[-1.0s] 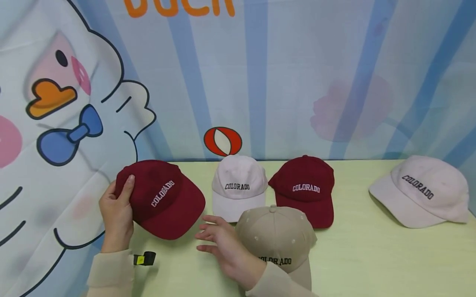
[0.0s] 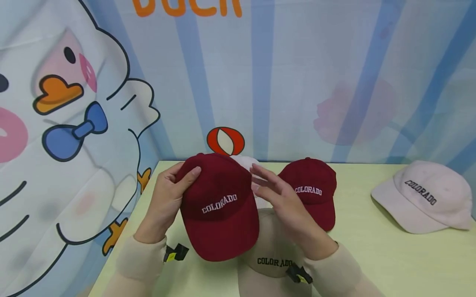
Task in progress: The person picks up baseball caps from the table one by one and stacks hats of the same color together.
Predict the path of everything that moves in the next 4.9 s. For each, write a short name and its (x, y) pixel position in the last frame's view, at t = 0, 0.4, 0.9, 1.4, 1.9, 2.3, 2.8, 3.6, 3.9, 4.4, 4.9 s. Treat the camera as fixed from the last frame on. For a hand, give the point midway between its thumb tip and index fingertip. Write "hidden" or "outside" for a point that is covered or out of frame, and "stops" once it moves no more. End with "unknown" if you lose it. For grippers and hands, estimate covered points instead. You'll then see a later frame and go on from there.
maroon Colorado baseball cap: (218, 204) (248, 198) (273, 191) (302, 176) (314, 167) (317, 177) (312, 190) (311, 195) stops
left hand: (204, 165) (235, 158) (263, 147) (274, 141) (286, 135) (289, 146) (288, 158) (289, 174) (290, 178) (290, 179) (322, 176)
right hand: (252, 174) (263, 160) (289, 156) (319, 142) (335, 137) (334, 149) (327, 162) (323, 167) (319, 170) (321, 172) (341, 179)

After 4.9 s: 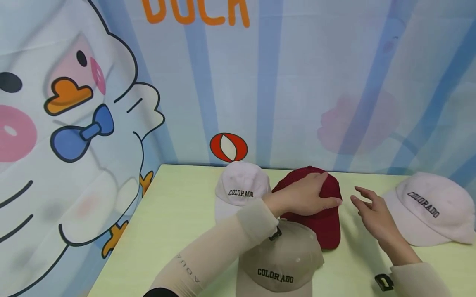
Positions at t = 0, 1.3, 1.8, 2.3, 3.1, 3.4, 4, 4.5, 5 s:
pale pink Colorado baseball cap: (425, 207) (425, 207) (425, 207) (424, 208) (421, 205) (416, 198) (377, 181) (331, 176) (298, 178)
right hand: (343, 187) (429, 195) (446, 190) (444, 194) (447, 181) (438, 173) (394, 150) (345, 141) (303, 141)

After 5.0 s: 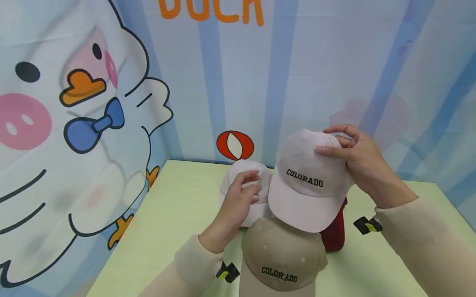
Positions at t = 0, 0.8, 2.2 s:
pale pink Colorado baseball cap: (308, 179) (268, 180) (246, 192)
left hand: (258, 175) (247, 142) (230, 157)
right hand: (312, 142) (264, 142) (256, 167)

